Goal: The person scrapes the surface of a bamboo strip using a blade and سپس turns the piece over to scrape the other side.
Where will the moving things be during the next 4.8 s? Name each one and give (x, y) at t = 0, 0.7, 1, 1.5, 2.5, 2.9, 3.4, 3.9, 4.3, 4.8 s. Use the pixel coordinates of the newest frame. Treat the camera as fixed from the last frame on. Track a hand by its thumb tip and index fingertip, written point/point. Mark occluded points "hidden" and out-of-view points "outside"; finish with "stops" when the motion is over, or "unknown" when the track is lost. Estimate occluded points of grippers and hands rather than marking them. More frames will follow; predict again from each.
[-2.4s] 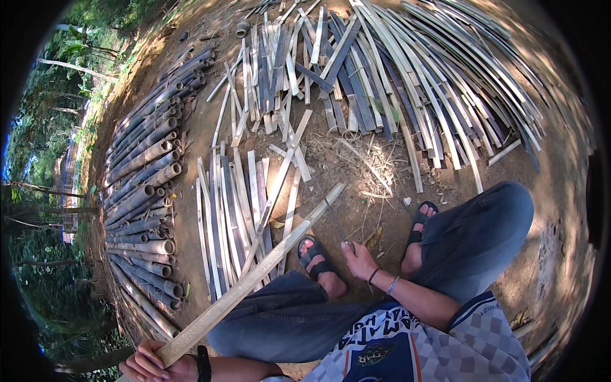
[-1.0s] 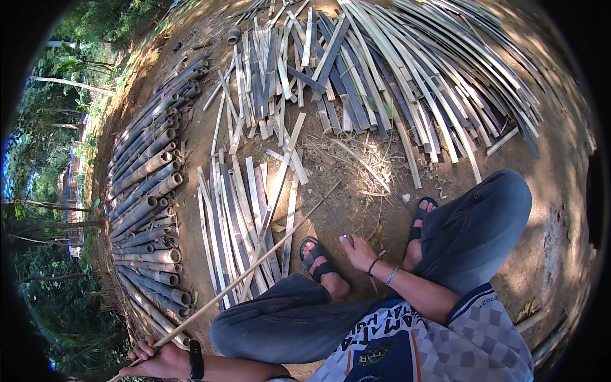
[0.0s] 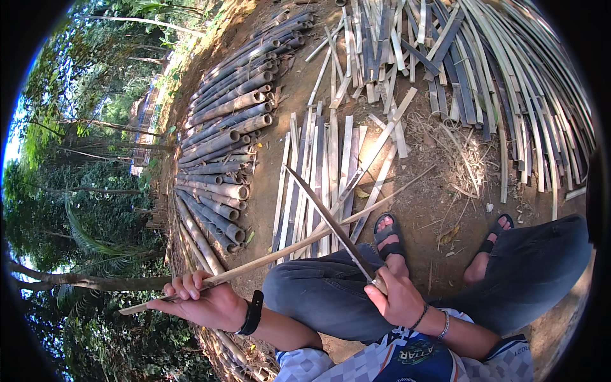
long flat bamboo strip: (291, 249) (305, 240) (305, 238) (309, 234) (313, 235) (315, 234) (315, 229) (315, 226) (318, 221) (317, 220)
machete with dark blade: (336, 229) (310, 239) (327, 230) (324, 225) (366, 213) (393, 197) (403, 192) (394, 188) stops
left hand: (151, 306)/(169, 293) (153, 304)/(173, 294) (151, 303)/(169, 290) (158, 306)/(167, 290) (154, 298)/(165, 290) (152, 303)/(166, 290) (152, 296)/(166, 280) (150, 288)/(164, 275) (152, 287)/(166, 272) (152, 283)/(167, 271)
right hand: (367, 290)/(377, 278) (351, 292)/(362, 280) (360, 282)/(369, 274) (360, 277)/(368, 269) (382, 261)/(389, 259) (410, 234)/(412, 241) (412, 229)/(413, 236) (410, 226)/(413, 235) stops

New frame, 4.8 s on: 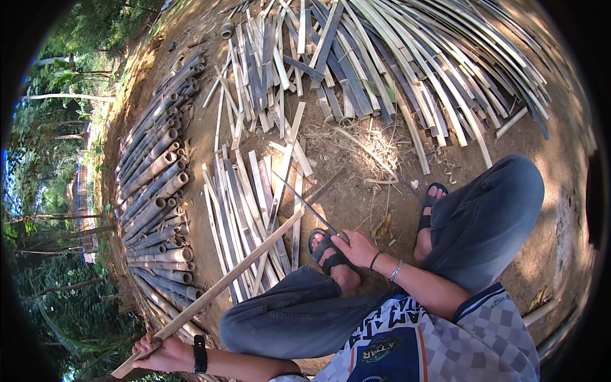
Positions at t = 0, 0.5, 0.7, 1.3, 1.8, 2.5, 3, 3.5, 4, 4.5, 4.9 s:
long flat bamboo strip: (245, 264) (245, 265) (246, 259) (246, 261) (246, 263) (243, 265) (245, 260) (124, 319) (63, 191) (177, 23) (185, 35)
machete with dark blade: (309, 208) (312, 209) (308, 207) (309, 206) (332, 196) (338, 197) (357, 185) (281, 139) (274, 77) (289, 95) (293, 102)
left hand: (133, 365)/(139, 351) (135, 366)/(139, 351) (135, 363)/(139, 347) (132, 363)/(138, 347) (133, 364)/(137, 348) (132, 362)/(134, 345) (135, 353)/(139, 337) (84, 322)/(88, 302) unknown
right hand: (332, 239)/(340, 243) (334, 237)/(343, 241) (329, 237)/(337, 241) (333, 232)/(341, 236) (341, 221)/(349, 230) (347, 213)/(354, 222) (360, 206)/(368, 215) (314, 209)/(322, 192) (301, 161)/(308, 146) (302, 141)/(308, 141) (301, 150)/(306, 145)

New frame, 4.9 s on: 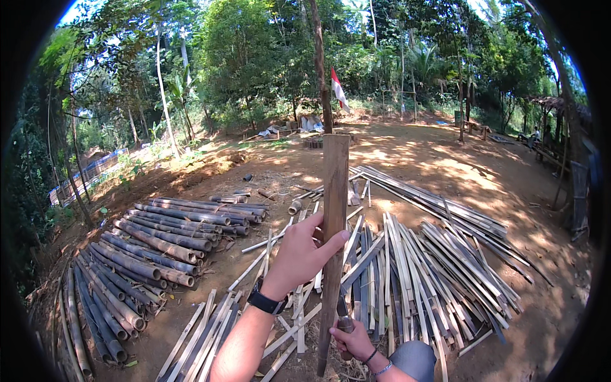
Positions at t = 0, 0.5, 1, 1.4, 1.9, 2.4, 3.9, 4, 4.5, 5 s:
long flat bamboo strip: (334, 244) (346, 247) (360, 262) (370, 277) (381, 328) (381, 326) (320, 276) (324, 267) (356, 256) (355, 249)
machete with dark blade: (342, 304) (358, 285) (365, 289) (377, 290) (438, 290) (436, 295) (403, 271) (388, 279) (312, 339) (310, 335)
left hand: (348, 236)/(338, 224) (322, 317)/(301, 274) (331, 363)/(332, 351) (328, 369)/(325, 361) (317, 379)/(318, 375) (314, 372)/(304, 361) (294, 355)/(291, 361) (293, 357)/(290, 360) (292, 370)/(290, 367) (281, 370)/(281, 371)
right hand: (331, 330)/(333, 329) (342, 322)/(343, 323) (350, 320)/(350, 322) (361, 314)/(360, 316) (432, 293)/(428, 301) (435, 296)/(430, 301) (393, 334)/(398, 328) (385, 340)/(395, 329) (361, 358)/(376, 342) (356, 361)/(371, 348)

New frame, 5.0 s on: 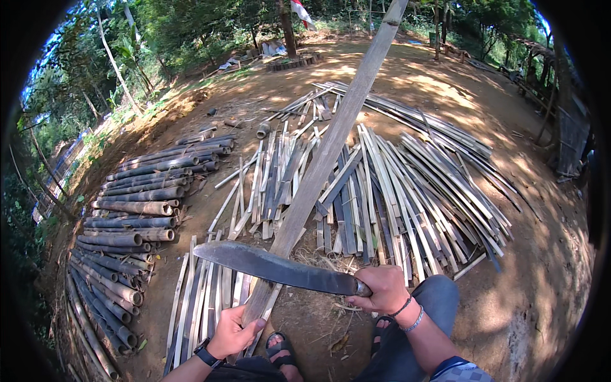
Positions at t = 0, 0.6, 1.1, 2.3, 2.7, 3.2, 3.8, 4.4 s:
long flat bamboo strip: (325, 160) (316, 171) (332, 185) (341, 193) (338, 194) (340, 198) (353, 187) (379, 192)
machete with dark blade: (288, 272) (290, 252) (297, 246) (341, 200) (349, 195) (367, 184) (391, 166) (413, 171)
left hand: (263, 321)/(264, 321) (260, 316)/(260, 317) (265, 318)/(261, 322) (258, 327)/(251, 331) (254, 328)/(251, 332) (255, 329)/(251, 334) (261, 327)/(257, 330) (303, 315)/(293, 319)
right hand: (346, 298)/(361, 281) (337, 297)/(354, 285) (347, 284)/(362, 272) (373, 256)/(386, 251) (376, 251)/(388, 249) (382, 239)/(393, 243) (390, 222)/(394, 234) (376, 214)/(374, 212)

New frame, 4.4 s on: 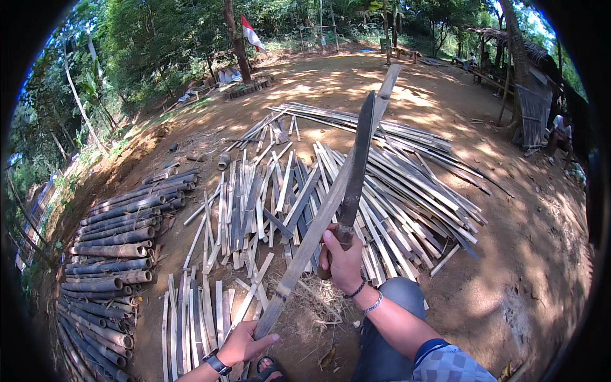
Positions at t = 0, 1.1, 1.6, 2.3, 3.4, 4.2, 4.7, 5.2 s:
long flat bamboo strip: (326, 212) (273, 296) (256, 295) (262, 290) (267, 294) (274, 276) (283, 270) (279, 270)
machete with dark blade: (354, 186) (300, 234) (254, 252) (272, 328) (270, 322) (276, 294) (287, 256) (282, 269)
left hand: (276, 337)/(268, 341) (309, 361)/(292, 344) (256, 358)/(258, 347) (283, 359)/(279, 353) (281, 362)/(273, 363) (288, 367)/(284, 355) (294, 374)/(289, 365) (294, 375)/(284, 372)
right hand: (323, 234)/(323, 232) (280, 277)/(289, 273) (258, 316)/(266, 312) (318, 332)/(326, 320) (318, 336)/(326, 323) (321, 302)/(332, 293) (330, 282)/(337, 278) (328, 290)/(335, 283)

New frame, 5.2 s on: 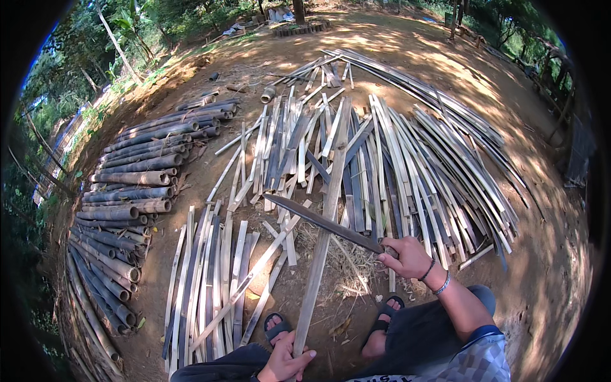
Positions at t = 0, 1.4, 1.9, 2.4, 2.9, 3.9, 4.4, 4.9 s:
machete with dark blade: (329, 226) (331, 221) (326, 237) (313, 266) (325, 245) (327, 227) (323, 233) (339, 209)
right hand: (377, 264)/(384, 256) (375, 257)/(381, 250) (377, 260)/(385, 251) (371, 276)/(379, 263) (377, 265)/(385, 253) (376, 258)/(383, 249) (375, 264)/(382, 256) (380, 250)/(387, 242)

